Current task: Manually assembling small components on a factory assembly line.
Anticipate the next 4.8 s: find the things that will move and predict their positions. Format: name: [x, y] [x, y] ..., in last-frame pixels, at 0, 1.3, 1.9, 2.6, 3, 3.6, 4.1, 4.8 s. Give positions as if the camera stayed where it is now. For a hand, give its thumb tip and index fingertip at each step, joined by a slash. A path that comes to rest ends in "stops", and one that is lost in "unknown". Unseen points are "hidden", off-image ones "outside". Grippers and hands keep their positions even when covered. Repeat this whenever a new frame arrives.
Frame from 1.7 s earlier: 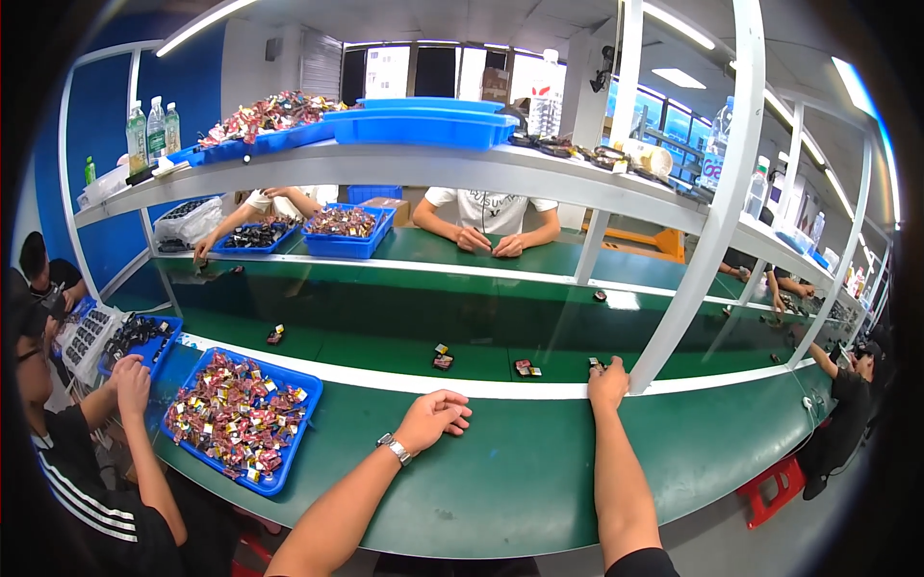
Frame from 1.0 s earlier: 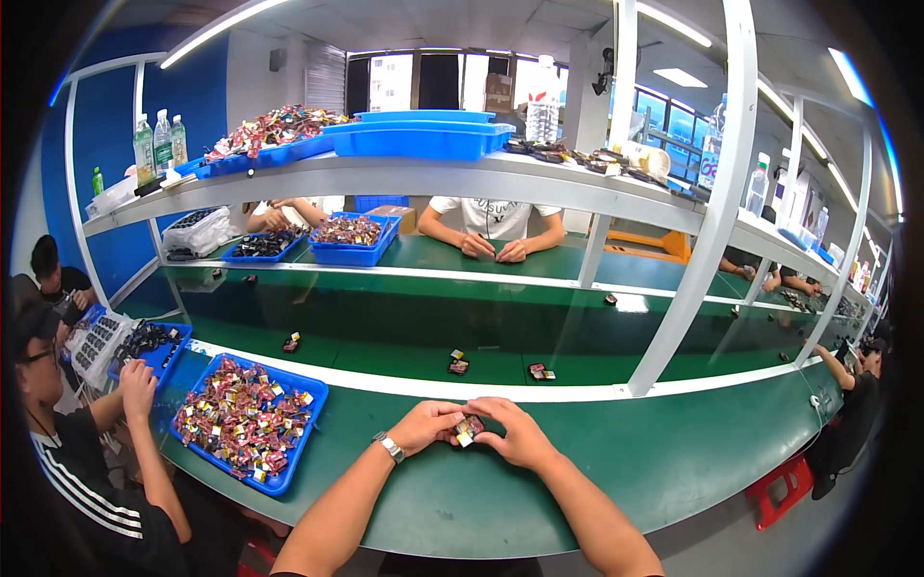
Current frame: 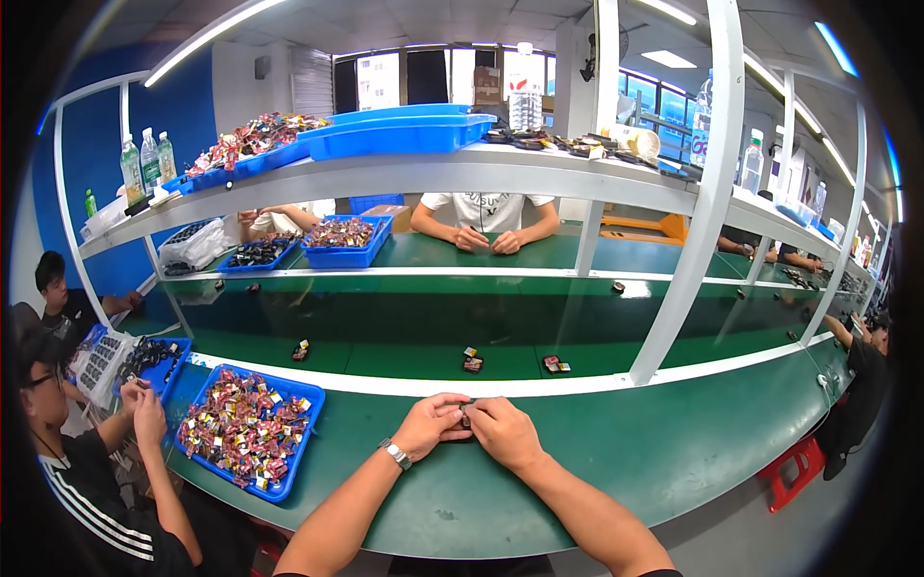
small black casing with red circuit board: [466, 415] [475, 420] [475, 418] [500, 408] [495, 408] [487, 410] [473, 412] [471, 414]

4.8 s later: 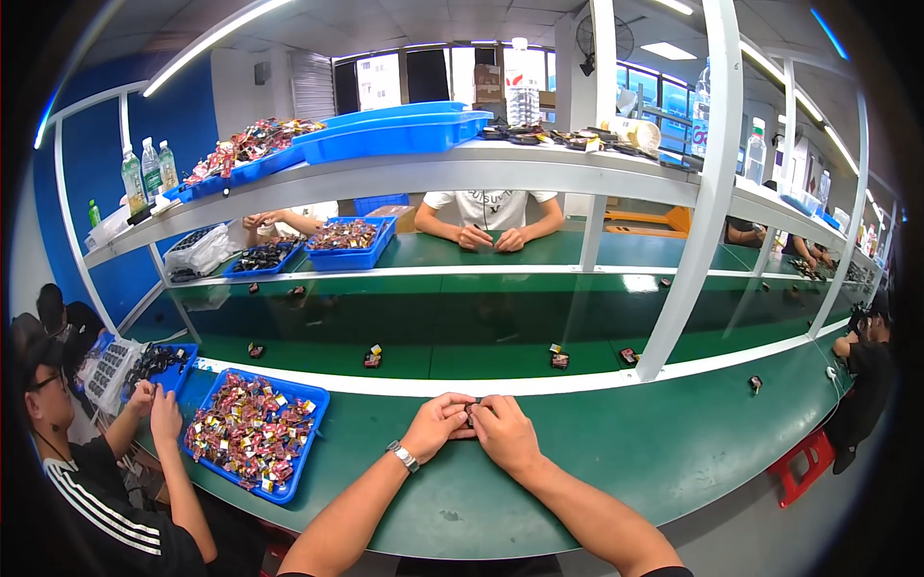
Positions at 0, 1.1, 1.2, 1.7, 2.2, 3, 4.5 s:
small black casing with red circuit board: [472, 414] [500, 360] stops
small black casing with red circuit board: [559, 359] [559, 359] [555, 350] [524, 390] [448, 423] [462, 416] [473, 415]
right hand: [476, 416]/[477, 412] [521, 350]/[537, 334] [559, 349]/[583, 337] [533, 386]/[549, 360] [486, 420]/[481, 384] [494, 428]/[481, 422] [472, 424]/[468, 416]

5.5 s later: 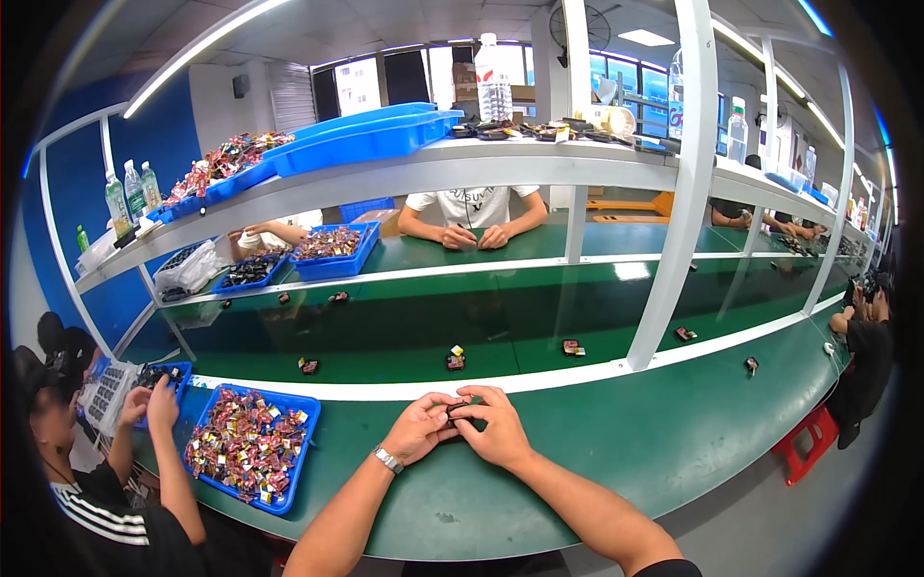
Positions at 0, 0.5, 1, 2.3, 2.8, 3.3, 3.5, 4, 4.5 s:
small black casing with red circuit board: [456, 413] [457, 407] [451, 412] [450, 415] [448, 411] [534, 352] [554, 353] stops
small black casing with red circuit board: [455, 362] [455, 362] [455, 362] [455, 362] [455, 362] [455, 362] [466, 362] [408, 437] [442, 428]
left hand: [446, 414]/[451, 402] [449, 412]/[454, 399] [446, 410]/[452, 398] [449, 411]/[455, 401] [447, 407]/[451, 395] [447, 402]/[456, 392] [453, 404]/[463, 398] [444, 401]/[462, 410] [459, 418]/[472, 405]
right hand: [461, 421]/[455, 413] [461, 420]/[455, 407] [459, 419]/[458, 409] [463, 417]/[460, 412] [451, 424]/[456, 405] [541, 351]/[557, 337] [509, 361]/[531, 350] [478, 431]/[475, 390] [465, 427]/[465, 405]

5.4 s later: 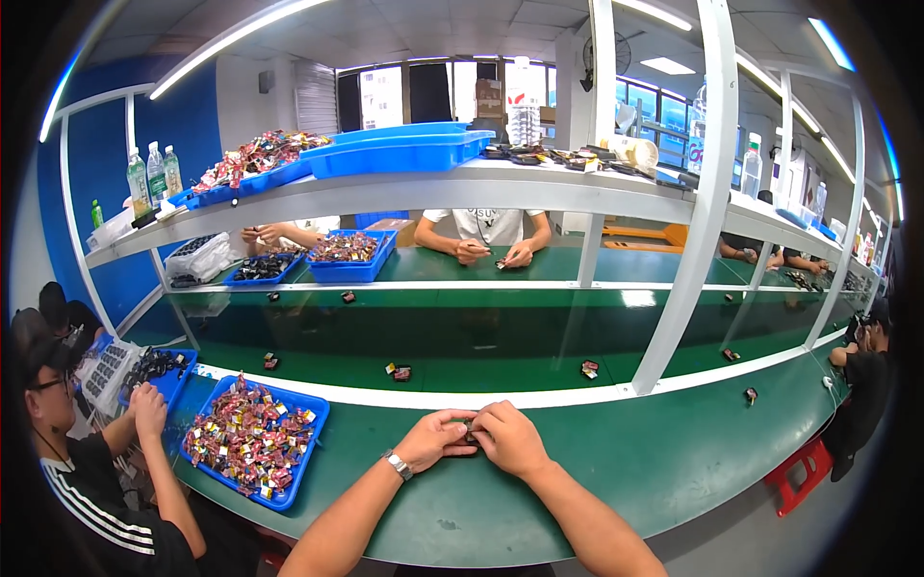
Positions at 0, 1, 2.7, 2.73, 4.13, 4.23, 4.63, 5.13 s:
small black casing with red circuit board: [471, 433] [474, 431] [467, 426] [466, 425] [466, 428] [465, 428] [551, 366] [575, 369]
small black casing with red circuit board: [401, 372] [401, 372] [401, 372] [401, 372] [401, 372] [401, 372] [401, 372] [480, 378]
right hand: [480, 432]/[478, 424] [474, 445]/[473, 438] [469, 433]/[468, 424] [470, 432]/[469, 423] [466, 433]/[468, 422] [467, 432]/[469, 417] [542, 368]/[551, 357] [489, 386]/[507, 366]

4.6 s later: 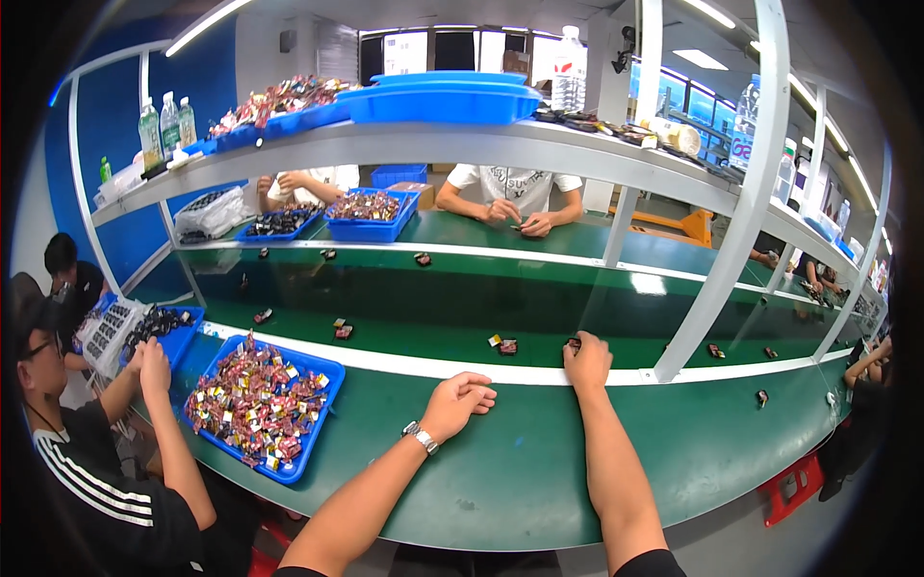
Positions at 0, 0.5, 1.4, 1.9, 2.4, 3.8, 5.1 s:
small black casing with red circuit board: [573, 345] [597, 351] stops
small black casing with red circuit board: [507, 346] [517, 351] [513, 410] [518, 410] [521, 408] [527, 403] [519, 403]
left hand: [482, 388]/[489, 382] [482, 385]/[487, 382] [491, 404]/[501, 387] [490, 416]/[500, 394] [489, 408]/[500, 395] [484, 400]/[490, 389] [486, 397]/[492, 387]
right hand: [568, 346]/[578, 336] [514, 360]/[533, 340] [509, 414]/[502, 398] [504, 414]/[501, 408] [499, 418]/[498, 411] [495, 410]/[490, 401] [498, 404]/[500, 399]

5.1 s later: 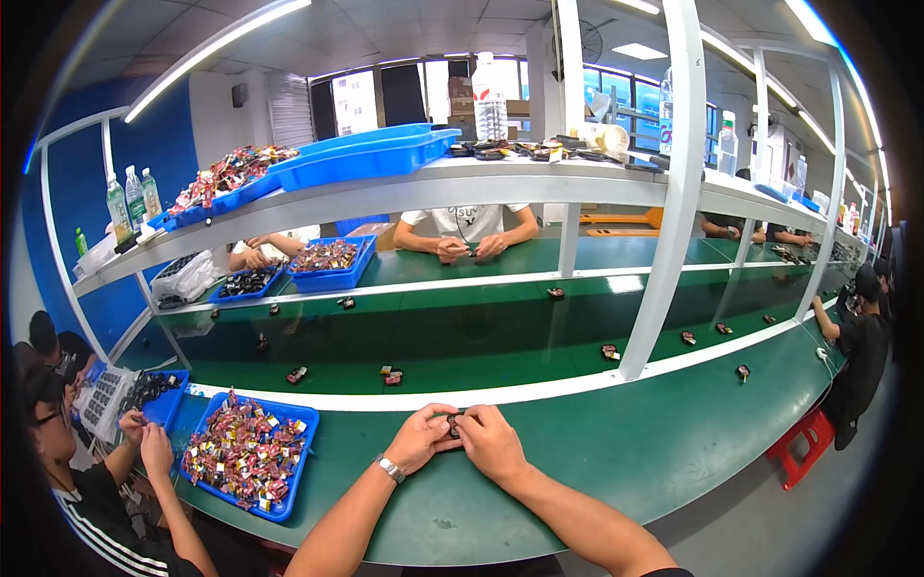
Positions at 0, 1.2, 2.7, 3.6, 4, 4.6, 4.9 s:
small black casing with red circuit board: [455, 424] [480, 393] [528, 364] stops
small black casing with silver part: [742, 372] [742, 372] [614, 412] [440, 430] [443, 443] [446, 432] [450, 430]
right hand: [461, 427]/[461, 422] [480, 396]/[485, 383] [615, 431]/[621, 389] [469, 443]/[457, 416] [466, 451]/[466, 439] [466, 443]/[467, 435] [470, 443]/[466, 435]

